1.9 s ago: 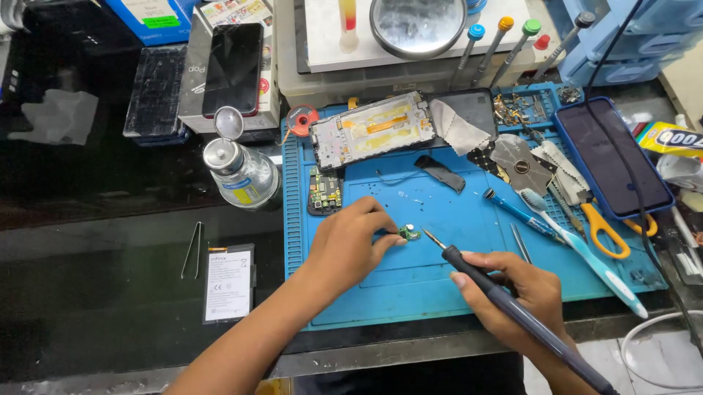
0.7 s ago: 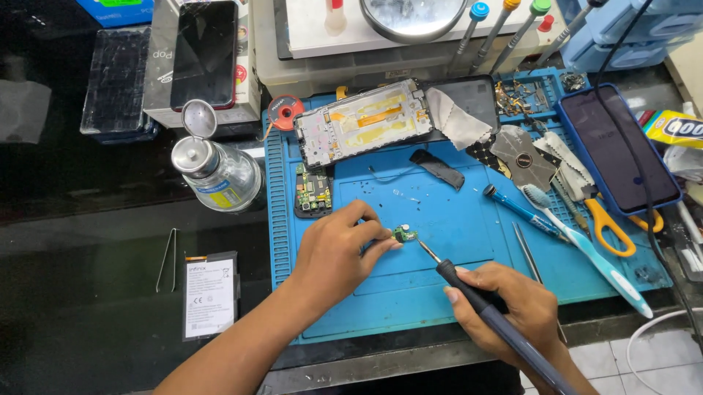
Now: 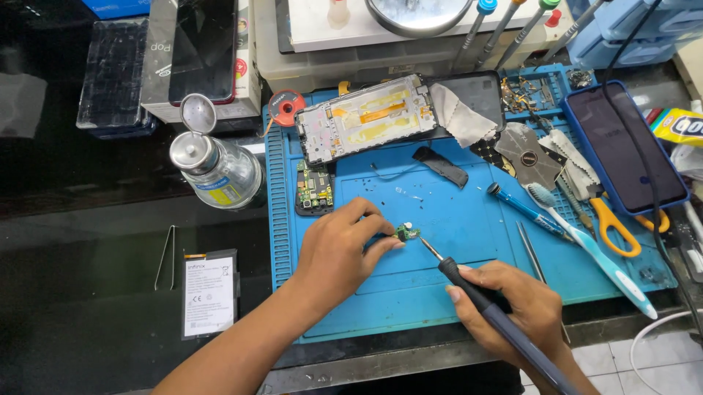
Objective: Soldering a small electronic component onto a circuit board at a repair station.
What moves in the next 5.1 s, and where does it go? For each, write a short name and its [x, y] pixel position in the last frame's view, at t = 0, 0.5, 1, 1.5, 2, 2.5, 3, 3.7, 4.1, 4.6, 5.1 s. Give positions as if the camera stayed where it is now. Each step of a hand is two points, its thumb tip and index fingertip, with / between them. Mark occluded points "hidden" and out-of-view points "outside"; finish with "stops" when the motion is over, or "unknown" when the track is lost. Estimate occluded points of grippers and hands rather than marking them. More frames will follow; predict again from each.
right hand: [449, 291]/[465, 273] [447, 292]/[466, 276] [451, 294]/[465, 280] [451, 295]/[467, 280] [450, 291]/[469, 279] [453, 294]/[468, 276] [452, 292]/[469, 278] [454, 292]/[469, 276] [440, 298]/[455, 278] stops

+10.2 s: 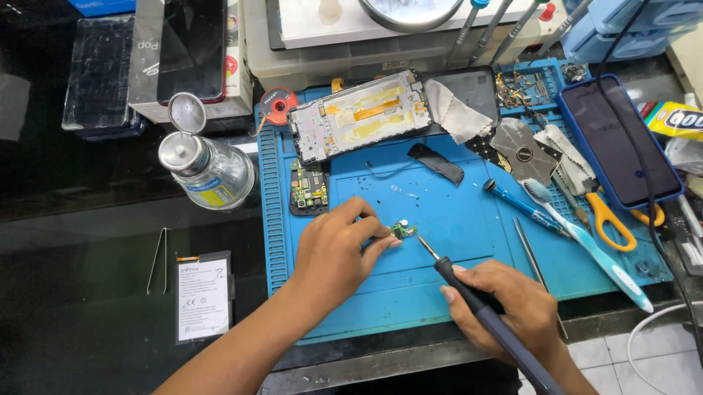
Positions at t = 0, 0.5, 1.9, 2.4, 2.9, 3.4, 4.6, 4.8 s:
small green circuit board: [403, 230] [403, 231] [404, 232] [403, 239] [410, 243] [411, 244] [411, 236] [411, 236]
left hand: [399, 240]/[383, 237] [399, 241]/[382, 237] [397, 243]/[383, 238] [396, 244]/[388, 238] [372, 235]/[393, 241] [375, 234]/[394, 241] [398, 246]/[396, 244] [398, 246]/[397, 244]
right hand: [444, 291]/[460, 276] [443, 289]/[461, 278] [444, 293]/[459, 277] [456, 291]/[474, 274] [458, 294]/[473, 274] [455, 294]/[470, 272] [447, 298]/[461, 281] [445, 299]/[460, 286]

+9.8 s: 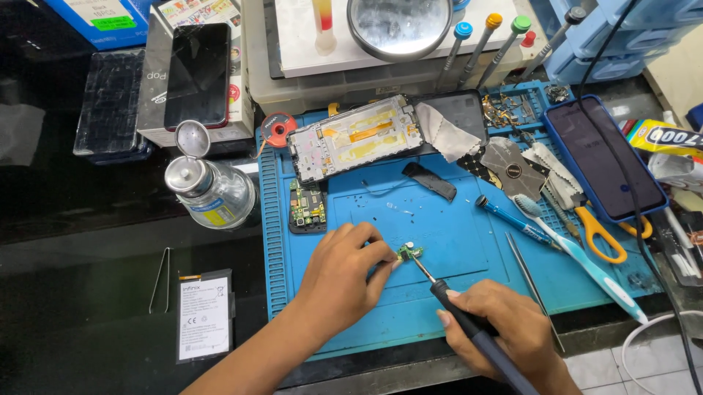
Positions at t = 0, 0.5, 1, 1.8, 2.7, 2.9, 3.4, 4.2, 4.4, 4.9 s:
soldering iron with dark handle: [475, 329] [479, 330] [480, 332] [479, 331] [511, 321] [498, 321] [494, 311] [499, 299] [502, 301] [535, 322]
blue spool of solder wire: [460, 3] [460, 3] [460, 3] [460, 3] [460, 3] [460, 3] [460, 3] [422, 121] [413, 149] [392, 216]
left hand: [396, 262]/[390, 263] [397, 262]/[391, 263] [397, 261]/[390, 262] [397, 260]/[391, 263] [397, 260]/[395, 248] [397, 258]/[398, 249] [410, 220]/[407, 201] [444, 2]/outside outside [429, 244]/[428, 192]
right hand: [440, 313]/[454, 301] [444, 313]/[456, 298] [442, 314]/[457, 300] [441, 312]/[456, 301] [476, 303]/[498, 285] [461, 306]/[479, 281] [459, 303]/[477, 276] [466, 298]/[488, 271] [467, 300]/[492, 271] [494, 299]/[515, 273]

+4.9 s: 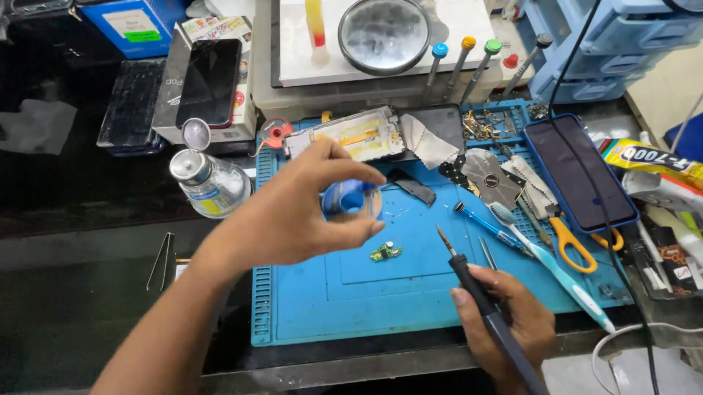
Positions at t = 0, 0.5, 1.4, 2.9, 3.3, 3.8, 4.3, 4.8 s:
soldering iron with dark handle: [491, 314] [466, 338] [453, 330] [445, 330] stops
blue spool of solder wire: [351, 204] [334, 263] [351, 260] stops
left hand: [381, 229]/[387, 185] [355, 284]/[350, 256] [375, 284]/[367, 246] [379, 283]/[366, 248] stops
right hand: [456, 291]/[475, 267] [434, 317]/[444, 296] [418, 311]/[431, 288] [410, 311]/[423, 290] stops

